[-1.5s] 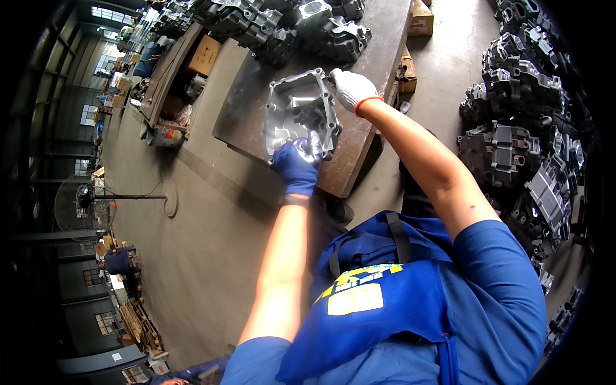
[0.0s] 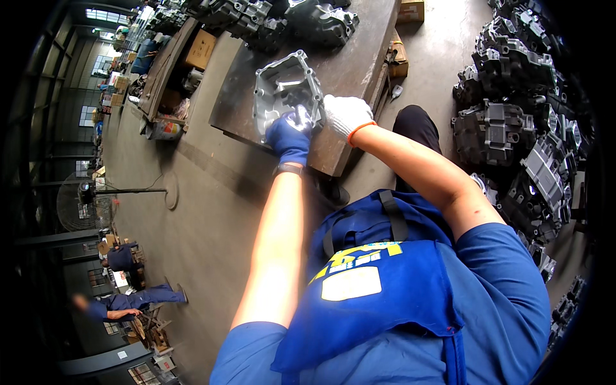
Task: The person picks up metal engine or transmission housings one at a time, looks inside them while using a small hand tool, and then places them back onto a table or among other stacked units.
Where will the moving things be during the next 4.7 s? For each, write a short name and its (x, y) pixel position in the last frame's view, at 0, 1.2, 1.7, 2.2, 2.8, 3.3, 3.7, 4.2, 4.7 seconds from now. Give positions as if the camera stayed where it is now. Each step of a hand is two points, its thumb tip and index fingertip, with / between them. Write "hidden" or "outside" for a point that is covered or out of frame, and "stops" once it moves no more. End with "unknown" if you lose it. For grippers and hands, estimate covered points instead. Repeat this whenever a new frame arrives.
cast aluminum housing: (288, 96) (293, 86) (291, 90) (286, 92) (276, 85) (276, 85) (278, 91) (278, 92) (316, 106)
small thin metal hand tool: (323, 101) (338, 79) (335, 81) (347, 93) (321, 56) (320, 72) (316, 90) (315, 128) (377, 122)
left hand: (301, 107)/(298, 119) (301, 103)/(298, 116) (301, 102)/(298, 116) (302, 92)/(303, 101) (293, 110)/(292, 126) (293, 108)/(294, 123) (293, 105)/(294, 119) (294, 106)/(292, 117) (269, 90)/(272, 92)
right hand: (332, 105)/(334, 105) (344, 81)/(341, 81) (344, 84)/(343, 81) (352, 98)/(348, 92) (327, 59)/(327, 56) (328, 70)/(329, 71) (321, 96)/(327, 95) (326, 129)/(327, 127) (382, 136)/(381, 128)

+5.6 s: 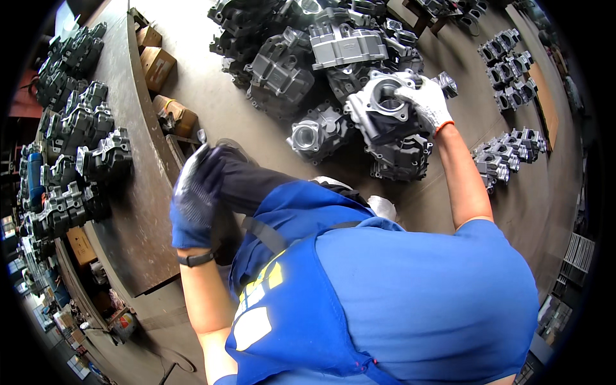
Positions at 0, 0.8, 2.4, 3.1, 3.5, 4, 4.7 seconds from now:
cast aluminum housing: (387, 108) (365, 125) (348, 123) stops
cast aluminum housing: (105, 157) (105, 157) (100, 168) (123, 202) (131, 229) (144, 243) (144, 242)
small thin metal hand tool: hidden hidden hidden hidden hidden (149, 188) (133, 201)
left hand: (192, 166)/(207, 147) (175, 201)/(185, 181) (171, 252)/(174, 236) (126, 244)/(140, 227) (120, 234)/(121, 231) (167, 237)/(161, 238) (164, 240)/(160, 238)
right hand: (401, 92)/(403, 81) (355, 120)/(369, 106) (103, 163)/(91, 165) (95, 200)/(90, 202) (151, 178)/(156, 170) (156, 194)/(156, 185) (135, 199)/(141, 194)

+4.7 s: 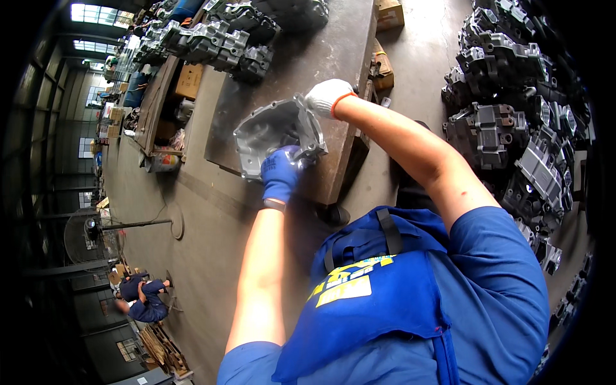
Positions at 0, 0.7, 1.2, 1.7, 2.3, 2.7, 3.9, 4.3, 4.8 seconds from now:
cast aluminum housing: (278, 138) (280, 140) (290, 141) (292, 143) (273, 145) (277, 144) (276, 153) (282, 141) (281, 135)
small thin metal hand tool: (307, 101) (322, 136) hidden hidden (309, 105) (310, 110) (325, 138) (344, 120) (318, 98)
left hand: (305, 158)/(301, 152) (308, 153)/(302, 147) (293, 159)/(295, 156) (281, 152)/(284, 164) (294, 153)/(293, 169) (294, 152)/(293, 170) (292, 128)/(300, 132) (289, 145)/(288, 155) (290, 144)/(290, 154)
right hand: (313, 102)/(319, 103) (335, 139)/(331, 135) (329, 118)/(329, 110) (325, 110)/(326, 105) (315, 110)/(317, 106) (313, 114)/(317, 111) (334, 143)/(329, 137) (350, 125)/(345, 119) (326, 101)/(324, 99)

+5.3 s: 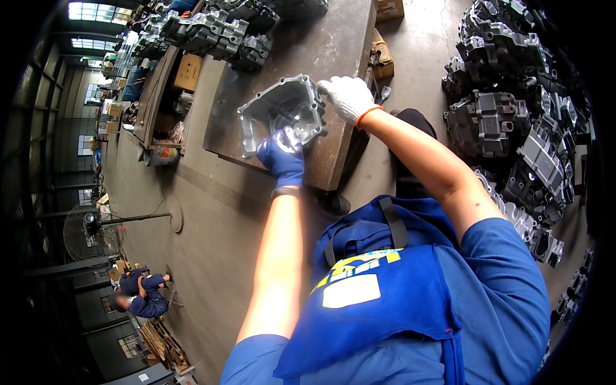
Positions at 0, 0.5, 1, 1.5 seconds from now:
small thin metal hand tool: (320, 90) (332, 116) (328, 83) (293, 70)
left hand: (289, 128)/(289, 137) (299, 119)/(300, 132) (291, 131)/(291, 143) (291, 131)/(294, 144)
right hand: (330, 94)/(323, 88) (348, 120)/(337, 116) (337, 92)/(332, 83) (302, 68)/(297, 67)

